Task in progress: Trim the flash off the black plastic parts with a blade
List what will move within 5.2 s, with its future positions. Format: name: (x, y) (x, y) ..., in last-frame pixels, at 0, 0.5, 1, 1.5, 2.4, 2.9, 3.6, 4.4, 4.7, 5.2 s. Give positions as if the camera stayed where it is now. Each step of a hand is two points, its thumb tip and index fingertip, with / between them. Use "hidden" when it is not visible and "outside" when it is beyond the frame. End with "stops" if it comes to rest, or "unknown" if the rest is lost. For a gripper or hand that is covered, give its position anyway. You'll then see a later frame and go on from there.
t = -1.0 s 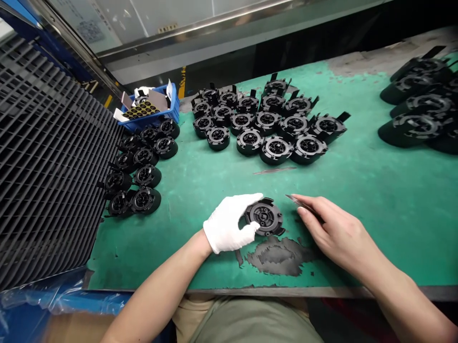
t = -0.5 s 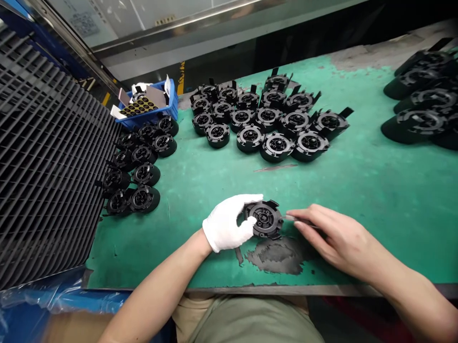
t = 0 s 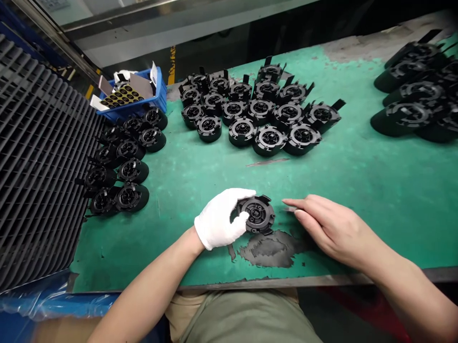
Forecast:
round black plastic part: (256, 214) (257, 215) (257, 214) (256, 216) (270, 221) (275, 226) (268, 225) (208, 236) (193, 228) (203, 219)
utility knife with pale handle: (304, 213) (301, 214) (305, 215) (297, 211) (310, 220) (322, 236) (354, 227) (231, 222) (214, 213) (255, 224)
left hand: (247, 214)/(253, 194) (251, 212)/(254, 197) (253, 212)/(255, 198) (272, 254)/(256, 195) (273, 251)/(267, 200) (274, 257)/(269, 208) (264, 227)/(261, 206) (217, 252)/(202, 204) (202, 238)/(192, 203) (215, 224)/(199, 186)
right hand: (296, 212)/(280, 204) (291, 213)/(275, 205) (296, 217)/(278, 212) (290, 216)/(278, 204) (289, 217)/(282, 213) (298, 230)/(298, 236) (329, 219)/(315, 218) (214, 225)/(221, 233) (195, 219)/(204, 219) (239, 215)/(239, 218)

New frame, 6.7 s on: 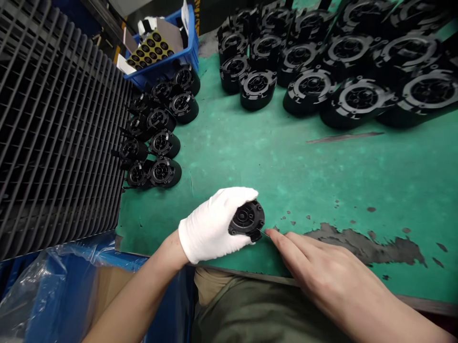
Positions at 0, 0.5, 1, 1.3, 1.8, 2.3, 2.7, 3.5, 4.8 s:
round black plastic part: (247, 219) (244, 223) (244, 224) (246, 225) (244, 223) (244, 223) (234, 213) (241, 205) (258, 209)
utility knife with pale handle: (293, 246) (290, 241) (287, 237) (288, 237) (287, 231) (286, 237) (327, 264) (309, 237) hidden
left hand: (250, 234)/(259, 195) (252, 242)/(248, 196) (245, 232)/(253, 199) (246, 232)/(254, 200) (245, 231)/(253, 200) (243, 231)/(252, 199) (247, 242)/(228, 187) (256, 234)/(233, 179) (267, 238)/(256, 201)

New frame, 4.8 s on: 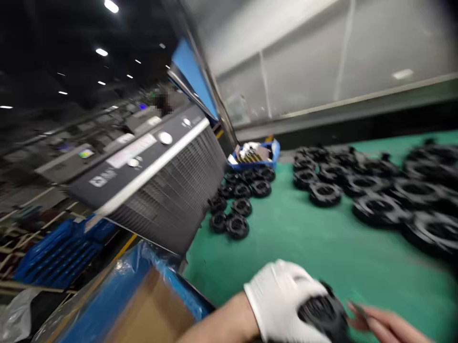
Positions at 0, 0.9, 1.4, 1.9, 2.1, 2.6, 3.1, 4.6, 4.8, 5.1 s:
round black plastic part: (323, 315) (316, 330) (316, 329) (317, 331) (316, 332) (316, 332) (311, 314) outside outside outside
left hand: outside/(321, 304) outside/(326, 299) outside/(325, 299) outside/(327, 301) outside/(326, 300) outside/(325, 302) outside/(314, 296) outside outside outside

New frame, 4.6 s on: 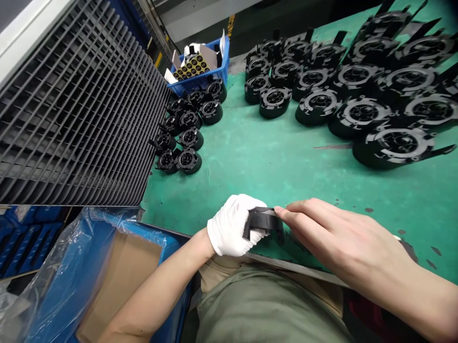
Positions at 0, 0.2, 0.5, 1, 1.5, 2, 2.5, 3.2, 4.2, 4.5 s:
utility knife with pale handle: (301, 217) (298, 216) (299, 217) (304, 232) (302, 226) (304, 230) (308, 238) (310, 230) (296, 227) (314, 209)
left hand: (264, 231)/(262, 223) (263, 232)/(264, 223) (263, 235)/(263, 227) (262, 238)/(259, 228) (261, 237)/(260, 228) (262, 235)/(259, 228) (263, 234)/(262, 228) (265, 234)/(265, 227) (267, 231)/(265, 227) (272, 230)/(274, 215)
right hand: (300, 218)/(281, 215) (302, 219)/(282, 212) (310, 223)/(281, 216) (314, 245)/(279, 234) (304, 231)/(283, 220) (308, 239)/(281, 229) (319, 246)/(286, 236) (305, 229)/(296, 233) (277, 226)/(277, 227) (299, 209)/(291, 208)

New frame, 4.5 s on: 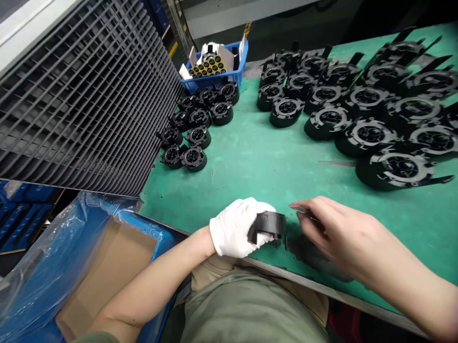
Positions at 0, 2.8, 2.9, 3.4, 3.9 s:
round black plastic part: (268, 227) (171, 178) stops
round black plastic part: (395, 169) (278, 224) (271, 227) (272, 215) (277, 220)
utility knife with pale handle: (315, 220) hidden (355, 199) (341, 221) (310, 219)
left hand: (270, 236)/(273, 221) (289, 267)/(287, 209) (282, 266)/(280, 204) (276, 246)/(279, 184) (288, 262)/(291, 201)

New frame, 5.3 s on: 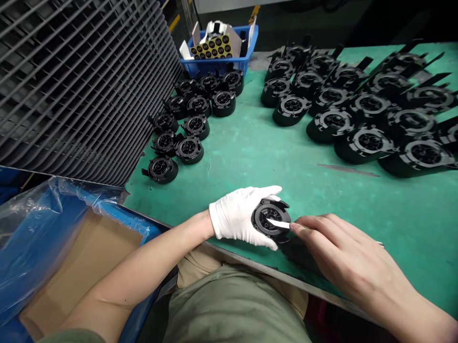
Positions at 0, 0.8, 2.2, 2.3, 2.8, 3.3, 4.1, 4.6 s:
round black plastic part: (272, 219) (261, 210) (259, 213) (266, 220) (258, 219) stops
utility knife with pale handle: (301, 228) (321, 231) (308, 206) (303, 202) (287, 211) (284, 214) (283, 213) (285, 221)
left hand: (277, 258)/(282, 189) (258, 228)/(261, 178) (269, 249)/(261, 186) (264, 245)/(272, 190) (247, 231)/(264, 189) (246, 231)/(266, 193) (248, 230)/(266, 196) (251, 229)/(265, 199)
right hand: (313, 239)/(285, 229) (318, 234)/(306, 228) (304, 212)/(296, 205) (306, 207)/(291, 204) (297, 211)/(275, 210) (292, 216)/(275, 214) (298, 216)/(274, 216) (299, 226)/(276, 222)

